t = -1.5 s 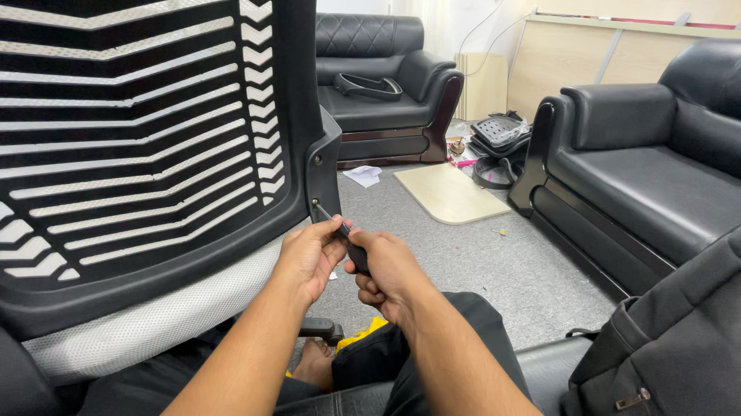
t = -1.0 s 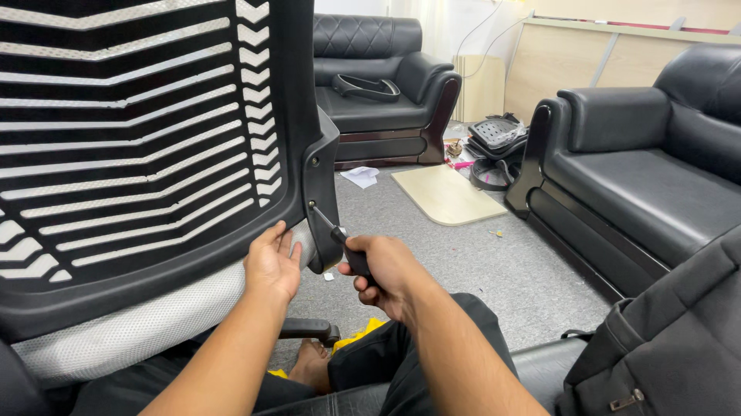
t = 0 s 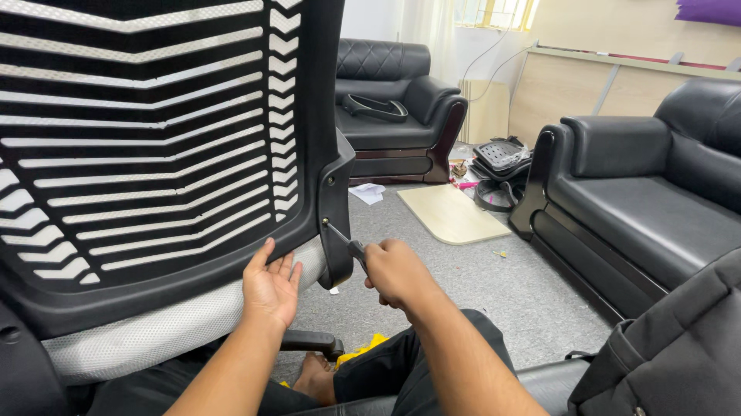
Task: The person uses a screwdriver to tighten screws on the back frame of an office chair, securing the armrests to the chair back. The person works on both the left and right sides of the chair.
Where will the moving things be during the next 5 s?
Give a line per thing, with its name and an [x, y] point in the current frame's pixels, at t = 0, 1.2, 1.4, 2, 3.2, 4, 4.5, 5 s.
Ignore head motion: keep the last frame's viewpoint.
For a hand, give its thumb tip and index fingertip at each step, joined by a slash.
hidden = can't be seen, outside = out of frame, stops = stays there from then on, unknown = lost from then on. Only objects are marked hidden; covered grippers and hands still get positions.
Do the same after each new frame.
right hand: [375, 250]/[369, 268] [365, 253]/[357, 263] [364, 251]/[358, 260] [362, 251]/[356, 280] [351, 262]/[364, 254] [366, 257]/[346, 268] [358, 245]/[369, 271] [383, 247]/[368, 268]

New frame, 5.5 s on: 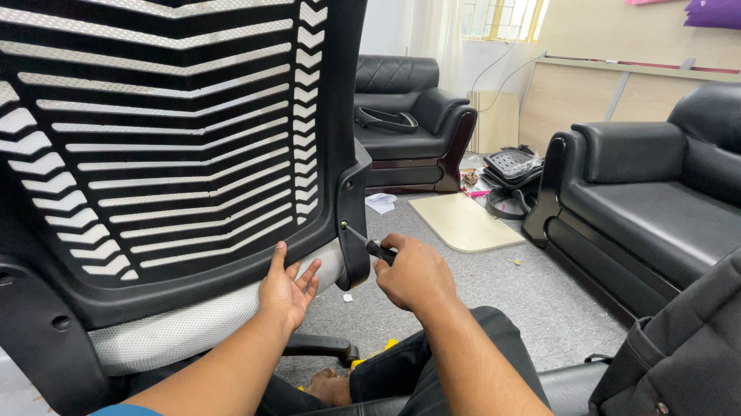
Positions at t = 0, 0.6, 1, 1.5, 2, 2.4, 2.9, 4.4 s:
right hand: [383, 266]/[387, 250] [395, 242]/[393, 256] [381, 248]/[377, 271] [396, 247]/[385, 262] [393, 248]/[382, 262] [379, 254]/[386, 246] [388, 238]/[388, 252] [391, 244]/[390, 259]

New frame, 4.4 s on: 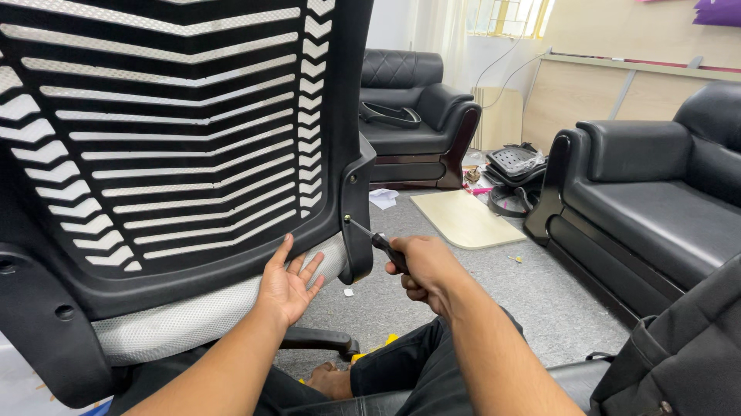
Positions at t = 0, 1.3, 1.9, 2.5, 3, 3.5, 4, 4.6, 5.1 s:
black-handled screwdriver: [386, 245] [373, 241] [375, 249] [375, 244] [372, 245] [366, 248] [370, 253] [375, 244] [372, 244]
left hand: [289, 235]/[296, 248] [290, 248]/[291, 251] [291, 251]/[291, 252] stops
right hand: [395, 239]/[394, 255] [385, 241]/[398, 253] [381, 244]/[373, 261] [384, 237]/[388, 267] [383, 238]/[379, 261] [356, 264]/[366, 275] [379, 247]/[369, 264] [385, 234]/[383, 263] [381, 237]/[380, 256]

